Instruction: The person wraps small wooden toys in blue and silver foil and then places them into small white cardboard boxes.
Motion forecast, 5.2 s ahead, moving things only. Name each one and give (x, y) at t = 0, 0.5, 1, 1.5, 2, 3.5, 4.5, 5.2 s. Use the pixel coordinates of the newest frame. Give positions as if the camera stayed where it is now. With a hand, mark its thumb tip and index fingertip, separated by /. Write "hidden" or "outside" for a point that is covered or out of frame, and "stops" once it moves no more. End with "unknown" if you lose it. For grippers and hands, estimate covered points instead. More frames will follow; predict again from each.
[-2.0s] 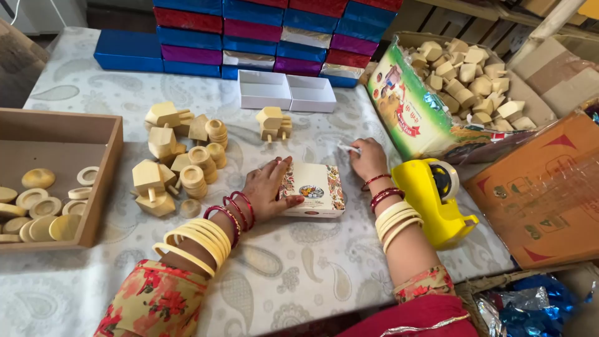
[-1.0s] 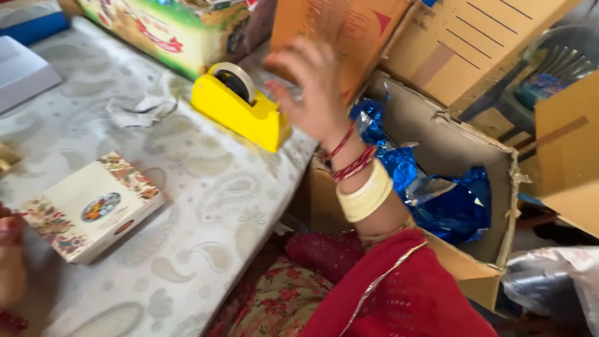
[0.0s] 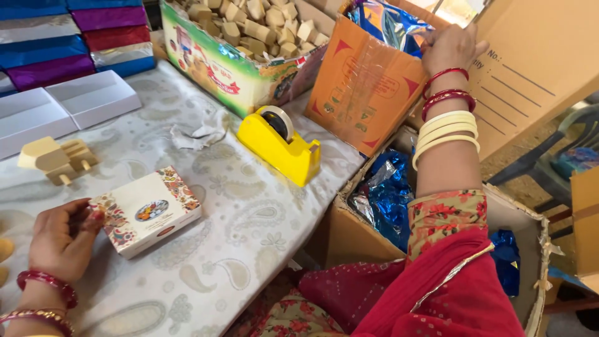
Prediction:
small white box with floral print: (148, 212) (148, 212) (148, 212) (148, 212) hidden hidden hidden (159, 105)
blue and silver foil sheet: (393, 26) (394, 27) (345, 44) (44, 187) (115, 223) (168, 242) (161, 245) (125, 244)
left hand: (95, 219)/(84, 204) (96, 215)/(80, 200) (187, 235)/(142, 196) outside outside (161, 248)/(93, 188) (155, 252)/(87, 191) (138, 248)/(79, 230)
right hand: (426, 41)/(426, 38) (440, 23)/(440, 25) (286, 141)/(280, 134) (168, 156)/(168, 133) (136, 149)/(127, 143) (172, 157)/(191, 168) (164, 169)/(156, 175) (188, 93)/(184, 90)

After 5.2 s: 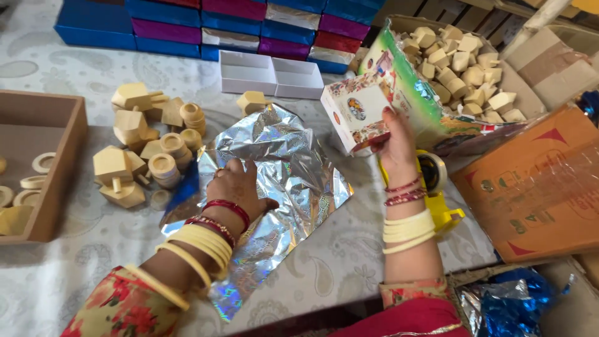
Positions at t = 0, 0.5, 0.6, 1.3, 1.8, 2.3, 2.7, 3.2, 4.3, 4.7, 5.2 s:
small white box with floral print: (361, 110) (279, 193) (277, 196) (274, 196) (273, 190) (270, 200) hidden hidden hidden hidden hidden
blue and silver foil sheet: (267, 197) (269, 236) (265, 240) (258, 226) (266, 228) (283, 222) (295, 196) (276, 188) (277, 194) (270, 193) (276, 196)
left hand: (279, 207)/(252, 168) (259, 235)/(250, 217) (235, 280)/(244, 245) (202, 286)/(228, 258) (251, 307)/(264, 277) (292, 273)/(301, 257) (300, 183)/(297, 167) (251, 184)/(246, 167) (250, 152)/(240, 143) (248, 149)/(244, 145) (274, 156)/(270, 147)
right hand: (386, 112)/(380, 106) (298, 185)/(294, 173) (298, 192)/(293, 181) (291, 190)/(284, 163) (294, 175)/(275, 166) (287, 182)/(278, 164) (317, 191)/(306, 170) (315, 176)/(309, 154) (287, 186)/(290, 179) (290, 182)/(297, 156) (287, 186)/(296, 133)

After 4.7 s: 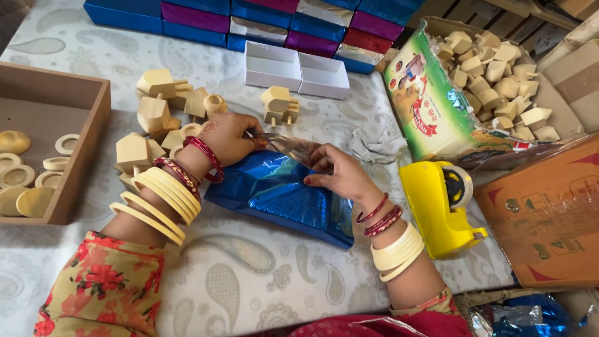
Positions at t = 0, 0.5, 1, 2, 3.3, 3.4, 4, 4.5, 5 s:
blue and silver foil sheet: (283, 192) (289, 196) (290, 192) (291, 193) (291, 189) (293, 191) (289, 186) (298, 194) (296, 197)
left hand: (264, 145)/(260, 140) (291, 155)/(288, 145) (285, 168)/(288, 166) (287, 164)/(288, 153) (280, 156)/(280, 145) (279, 156)/(278, 145) (281, 151)/(281, 145) (293, 174)/(294, 155) (284, 176)/(288, 170)
right hand: (305, 182)/(313, 156) (300, 187)/(315, 132) (302, 185)/(314, 135) (310, 167)/(309, 158) (325, 184)/(301, 169) (325, 184)/(301, 168) (320, 185)/(300, 159) (330, 184)/(319, 150) (320, 169)/(315, 158)

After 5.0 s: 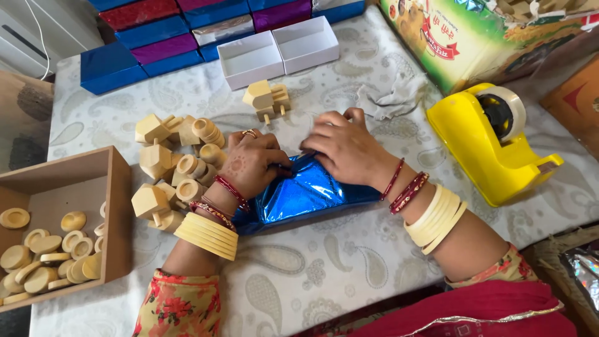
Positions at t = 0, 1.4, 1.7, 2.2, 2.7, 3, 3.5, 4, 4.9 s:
blue and silver foil sheet: (301, 192) (284, 197) (279, 201) (280, 204) (288, 197) (292, 191) (277, 186) stops
left hand: (286, 174)/(288, 167) (246, 176)/(251, 168) (243, 178)/(242, 166) (237, 185)/(242, 182) (302, 235)/(295, 180) (296, 226)/(290, 175) (292, 209)/(284, 172) (305, 209)/(283, 173) (306, 205)/(285, 183)
right hand: (316, 156)/(304, 148) (332, 179)/(302, 179) (331, 182)/(300, 180) (333, 185)/(301, 183) (332, 186)/(309, 180) (350, 149)/(334, 135) (324, 152)/(298, 148) (310, 160)/(284, 133) (556, 145)/(556, 138)

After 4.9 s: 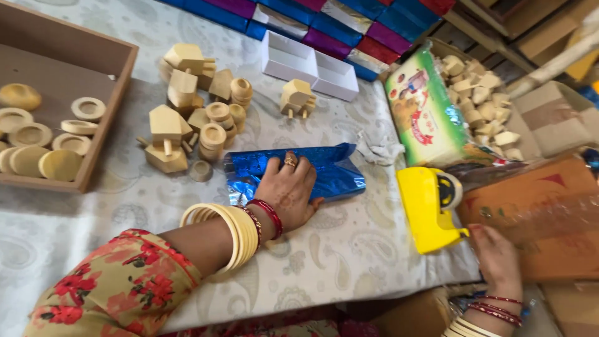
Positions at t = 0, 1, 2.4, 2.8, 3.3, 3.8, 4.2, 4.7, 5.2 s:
blue and silver foil sheet: (295, 175) (299, 171) (302, 182) (293, 179) (300, 180) (301, 186) (339, 169) (322, 162) (329, 177)
left hand: (319, 201)/(305, 174) (322, 196)/(313, 164) (328, 212)/(314, 191) (326, 214)/(316, 191) (327, 214)/(319, 190) (341, 249)/(327, 240) (337, 203)/(316, 197) (310, 154)/(294, 119) (325, 160)/(325, 136)
right hand: (479, 227)/(477, 223) (479, 227)/(488, 216) (426, 225)/(441, 213) (326, 169)/(333, 149) (339, 182)/(359, 140) (319, 169)/(318, 150) (355, 167)/(353, 164) (349, 178)/(339, 141) (347, 179)/(344, 149)

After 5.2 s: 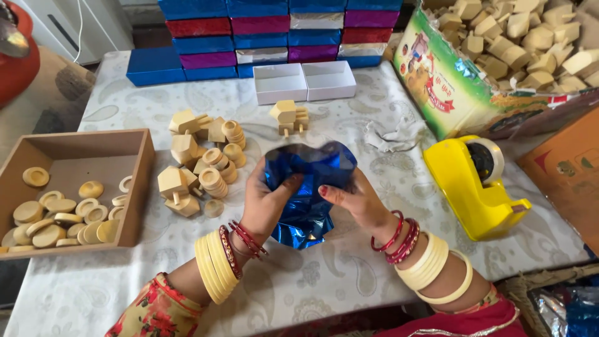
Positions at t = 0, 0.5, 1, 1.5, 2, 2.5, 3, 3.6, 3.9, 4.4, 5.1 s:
blue and silver foil sheet: (307, 192) (311, 195) (304, 197) (300, 196) (301, 201) (315, 196) (320, 201) (306, 194) (306, 187) (306, 197) (308, 199)
left hand: (299, 177)/(293, 154) (313, 185)/(286, 150) (309, 188)/(271, 143) (303, 191)/(276, 146) (312, 155)/(307, 137) (324, 164)/(316, 140) (324, 163)/(323, 156) (290, 199)/(268, 134) (311, 201)/(282, 152) (304, 192)/(278, 152) (316, 202)/(283, 154)
right hand: (322, 190)/(317, 160) (324, 186)/(321, 168) (351, 180)/(320, 153) (316, 192)/(314, 171) (313, 196)/(308, 171) (317, 195)/(311, 170) (337, 179)/(322, 153) (322, 189)/(316, 175) (335, 175)/(322, 170) (359, 197)/(323, 142) (328, 187)/(333, 146)

